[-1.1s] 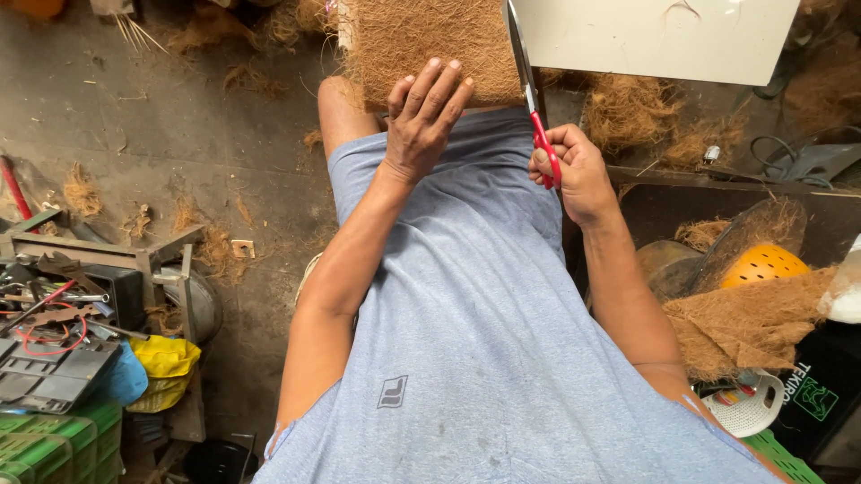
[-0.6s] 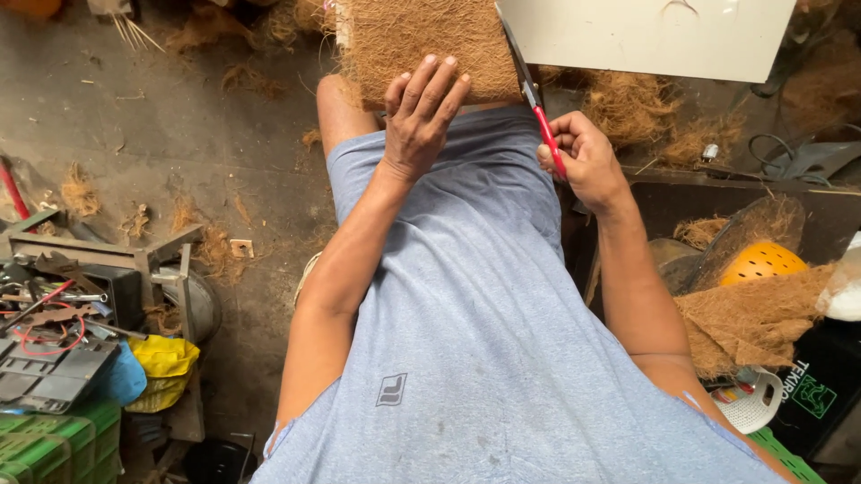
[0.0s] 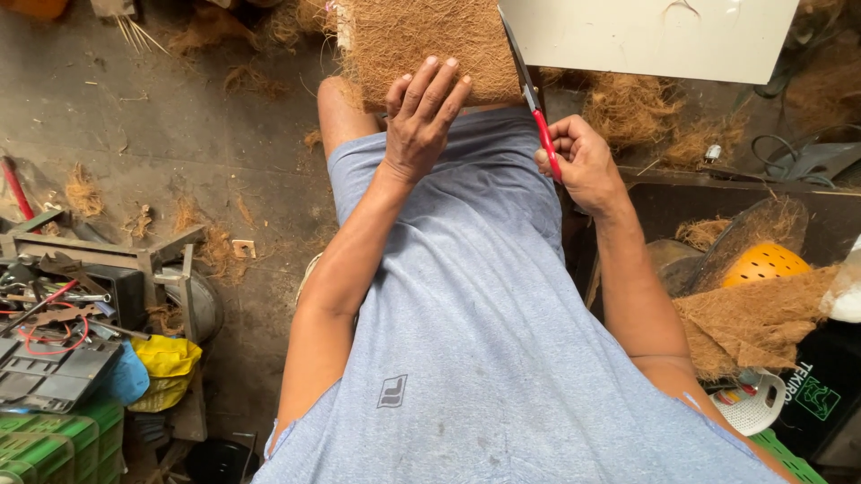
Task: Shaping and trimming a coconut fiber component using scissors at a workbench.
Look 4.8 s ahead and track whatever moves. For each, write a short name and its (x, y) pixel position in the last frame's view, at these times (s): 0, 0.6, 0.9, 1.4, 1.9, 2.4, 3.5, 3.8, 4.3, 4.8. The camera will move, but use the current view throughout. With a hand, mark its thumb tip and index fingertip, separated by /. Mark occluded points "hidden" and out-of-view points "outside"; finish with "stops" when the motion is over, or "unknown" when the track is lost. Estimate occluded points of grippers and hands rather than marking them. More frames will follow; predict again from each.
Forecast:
red-handled scissors: (533, 102) (533, 104) (535, 102) (570, 98) (566, 96) (646, 7) outside outside stops
folded coconut fiber pot: (428, 48) (429, 50) (431, 51) (428, 49) (404, 8) outside (454, 21) (464, 38) (463, 57) (459, 68)
left hand: (455, 93)/(469, 78) (453, 96)/(469, 80) (460, 100)/(470, 80) (441, 93)/(466, 75) (421, 51)/(426, 24) outside (363, 25)/outside (371, 37)/(381, 13) (405, 70)/(380, 24) (408, 72)/(378, 38)
right hand: (535, 156)/(544, 141) (536, 155)/(544, 142) (538, 157)/(547, 141) (565, 146)/(571, 137) (557, 153)/(567, 136) (621, 63)/(648, 53) outside outside (537, 15)/outside (537, 17)/outside

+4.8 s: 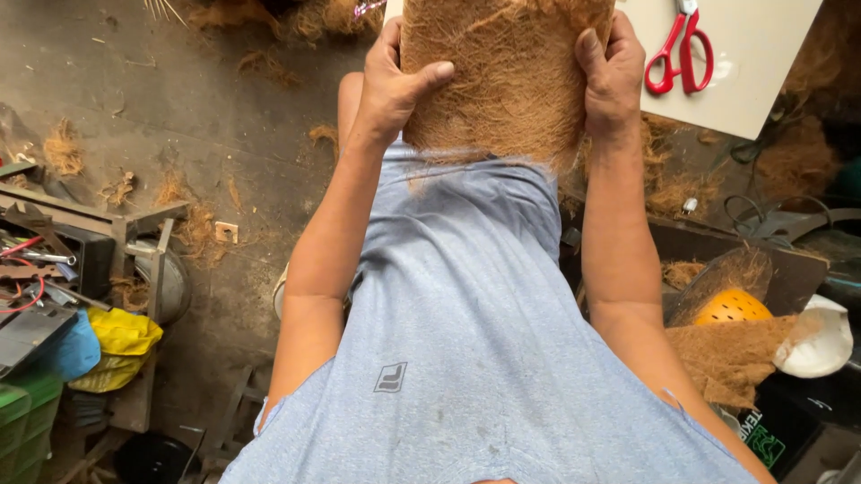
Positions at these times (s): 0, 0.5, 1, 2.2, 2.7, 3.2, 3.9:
folded coconut fiber pot: (500, 73) (494, 81) (468, 30) (508, 39) (476, 3) outside outside
left hand: (453, 68)/(429, 32) (449, 61)/(427, 21) (413, 37)/(378, 18) (464, 68)/(466, 39) (450, 82)/(447, 105) (504, 19)/outside (464, 78)/(413, 17)
right hand: (582, 36)/(577, 13) (576, 27)/(568, 25) (561, 95)/(550, 90) (556, 56)/(558, 20) (642, 71)/(639, 32) (552, 23)/outside outside

